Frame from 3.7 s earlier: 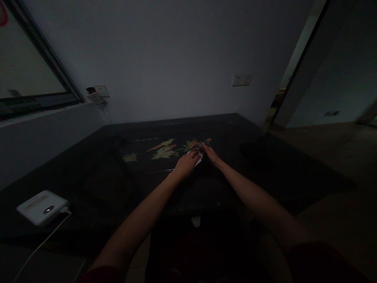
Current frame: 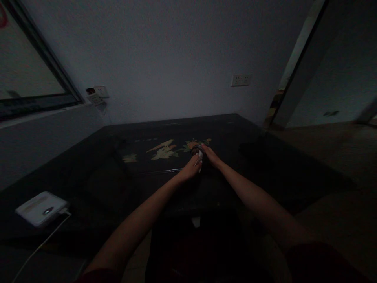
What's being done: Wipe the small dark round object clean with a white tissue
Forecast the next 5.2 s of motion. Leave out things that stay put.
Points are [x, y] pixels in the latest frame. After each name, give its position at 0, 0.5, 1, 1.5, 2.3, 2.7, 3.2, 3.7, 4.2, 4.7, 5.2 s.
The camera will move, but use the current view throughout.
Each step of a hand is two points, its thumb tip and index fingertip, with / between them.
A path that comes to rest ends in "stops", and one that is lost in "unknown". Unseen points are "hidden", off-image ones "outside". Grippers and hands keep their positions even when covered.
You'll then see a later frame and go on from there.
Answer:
white tissue: [200, 156] [198, 160] [199, 157] [198, 157] [198, 158] [198, 159] [197, 158] [195, 156] [192, 155] [195, 158] [200, 158]
left hand: [202, 163]/[205, 156] [196, 163]/[202, 158] [202, 165]/[206, 158] [200, 165]/[205, 159] [200, 166]/[205, 159] [201, 162]/[203, 155] [196, 166]/[202, 159] [195, 162]/[199, 159] [198, 158]/[197, 157] [200, 160]/[201, 157] [200, 166]/[205, 160]

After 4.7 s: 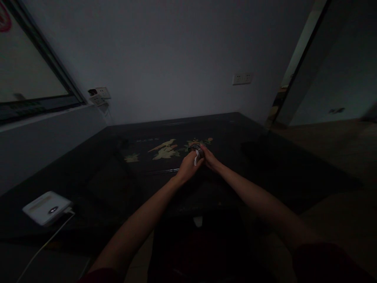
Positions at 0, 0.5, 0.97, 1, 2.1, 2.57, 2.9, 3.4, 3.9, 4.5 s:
left hand: [202, 160]/[202, 156] [201, 165]/[206, 160] [199, 161]/[204, 153] [199, 161]/[204, 153] [204, 163]/[207, 155] [198, 163]/[202, 158] stops
right hand: [199, 144]/[194, 147] [207, 138]/[197, 146] [204, 139]/[196, 145] stops

